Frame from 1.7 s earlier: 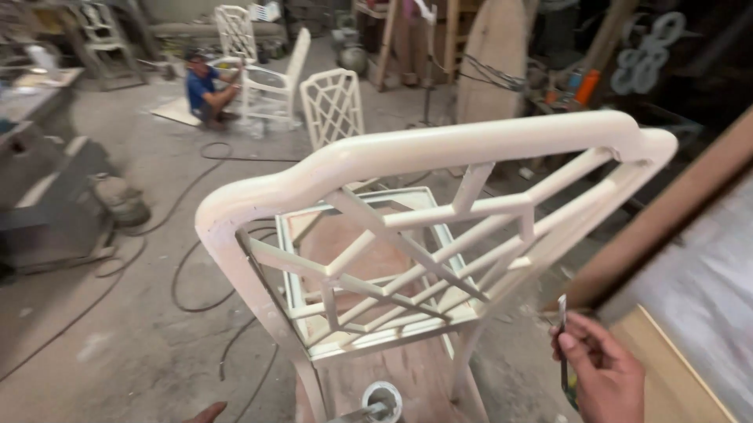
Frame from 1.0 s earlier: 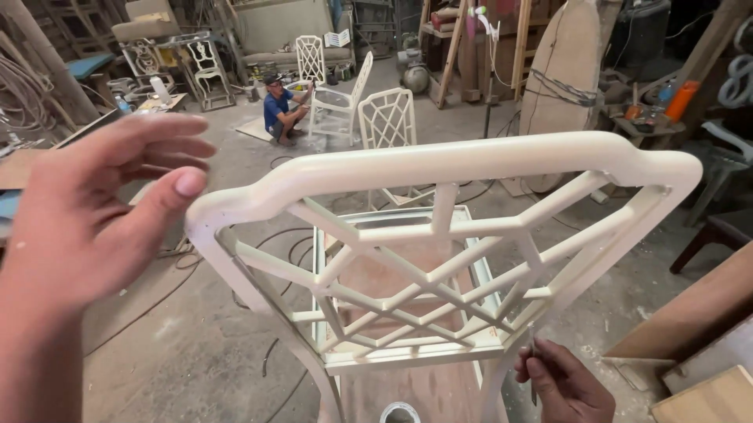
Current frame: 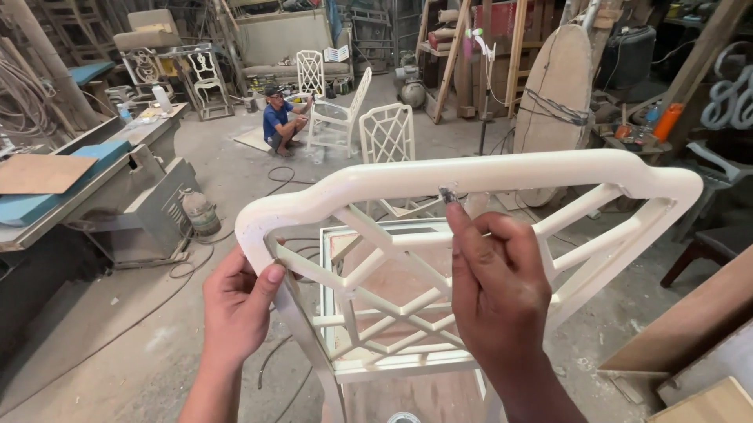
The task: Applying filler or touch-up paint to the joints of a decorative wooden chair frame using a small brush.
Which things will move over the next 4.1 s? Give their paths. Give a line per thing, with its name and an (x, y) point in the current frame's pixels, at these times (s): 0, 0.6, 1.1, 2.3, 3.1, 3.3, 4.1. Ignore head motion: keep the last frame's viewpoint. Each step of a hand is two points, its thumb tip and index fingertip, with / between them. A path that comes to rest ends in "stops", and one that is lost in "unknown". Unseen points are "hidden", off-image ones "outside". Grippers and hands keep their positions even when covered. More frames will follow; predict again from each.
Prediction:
small thin metal filler applicator: (449, 202) (449, 206) (393, 199) (380, 209) (371, 225) (502, 240) (528, 221)
left hand: (277, 265)/(282, 260) (279, 266)/(281, 269) (279, 267)/(285, 261) (281, 267)/(286, 265) (282, 272)/(284, 261) (268, 272)/(263, 254) (264, 270)/(257, 243)
right hand: (465, 237)/(462, 207) (464, 244)/(465, 209) (400, 236)/(400, 206) (382, 247)/(385, 216) (388, 265)/(390, 233) (496, 265)/(515, 239) (509, 222)/(553, 203)

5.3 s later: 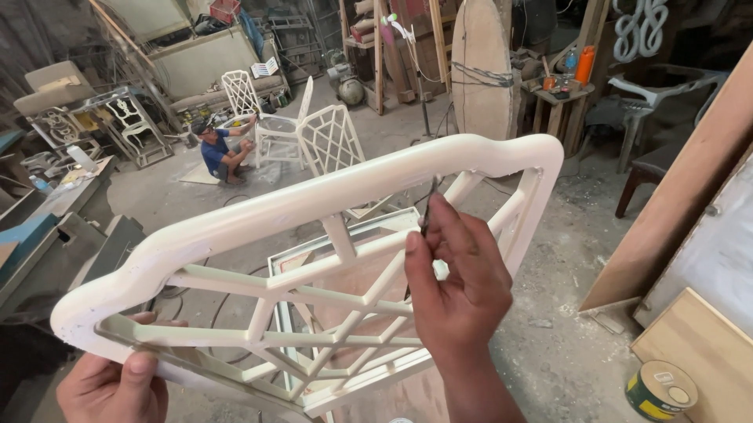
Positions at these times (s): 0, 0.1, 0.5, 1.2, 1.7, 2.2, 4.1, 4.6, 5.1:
small thin metal filler applicator: (425, 220) (406, 223) (419, 217) (410, 223) (406, 223) (394, 224) hidden outside outside
right hand: (408, 238)/(432, 208) (394, 241)/(417, 209) (405, 235)/(431, 205) (399, 236)/(423, 199) (396, 244)/(416, 207) (379, 240)/(401, 207) unknown

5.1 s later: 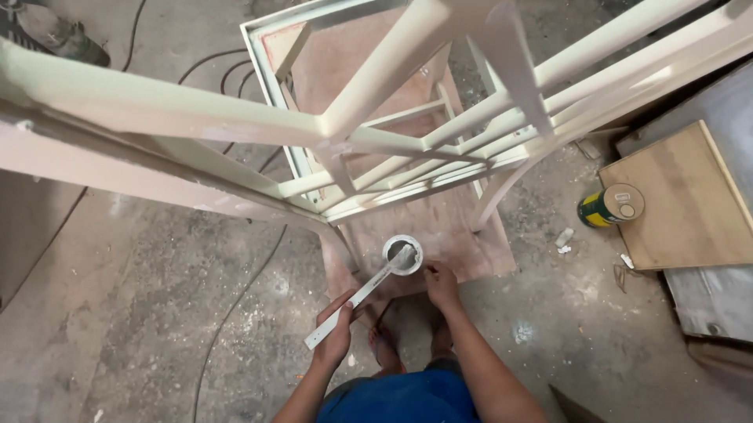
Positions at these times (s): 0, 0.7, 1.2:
small thin metal filler applicator: (428, 268) (421, 266) (420, 283)
long flat white stirring stick: (358, 297) (357, 297) (374, 277)
left hand: (350, 301)/(357, 290) (349, 302)/(354, 290) (370, 276)/(375, 269)

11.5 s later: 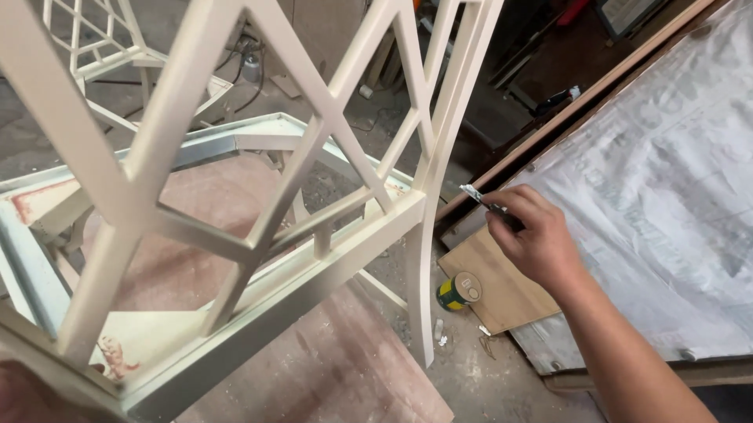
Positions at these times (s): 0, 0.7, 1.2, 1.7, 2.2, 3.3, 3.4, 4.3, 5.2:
small thin metal filler applicator: (492, 206) (493, 166) (467, 344) (437, 309) (447, 274) (410, 108) (400, 126) (402, 148) (422, 173)
left hand: outside/(18, 368) (11, 347)/(26, 322) (1, 274)/(33, 359) outside outside/(16, 327) outside/(22, 362) outside/(22, 363) outside/(23, 361) outside/(17, 361)
right hand: (488, 212)/(481, 198) (493, 177)/(483, 157) (464, 344)/(455, 334) (444, 311)/(435, 306) (458, 281)/(444, 268) (426, 132)/(406, 112) (415, 150)/(392, 132) (415, 164)/(389, 147) (417, 144)/(411, 122)

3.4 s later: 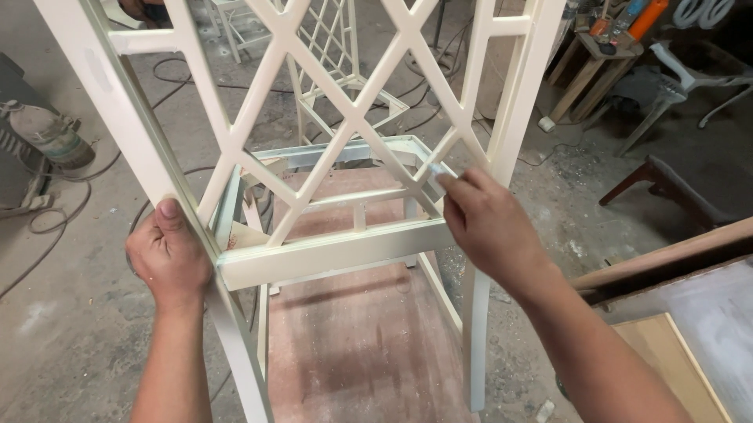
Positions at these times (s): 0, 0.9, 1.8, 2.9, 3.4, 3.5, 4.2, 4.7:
small thin metal filler applicator: (440, 174) (433, 193) (454, 219) (442, 210) (440, 206) (449, 207) (491, 108) (448, 71)
left hand: (165, 204)/(169, 251) (164, 203)/(169, 250) (167, 203)/(170, 250) (167, 207)/(172, 249) (170, 208)/(174, 256) (166, 207)/(174, 254) (147, 224)/(185, 251) (149, 226)/(186, 249)
right hand: (446, 197)/(436, 177) (439, 209)/(424, 190) (451, 193)/(456, 172) (439, 192)/(446, 172) (435, 209)/(442, 187) (443, 206)/(451, 184) (486, 113)/(482, 87) (458, 95)/(445, 64)

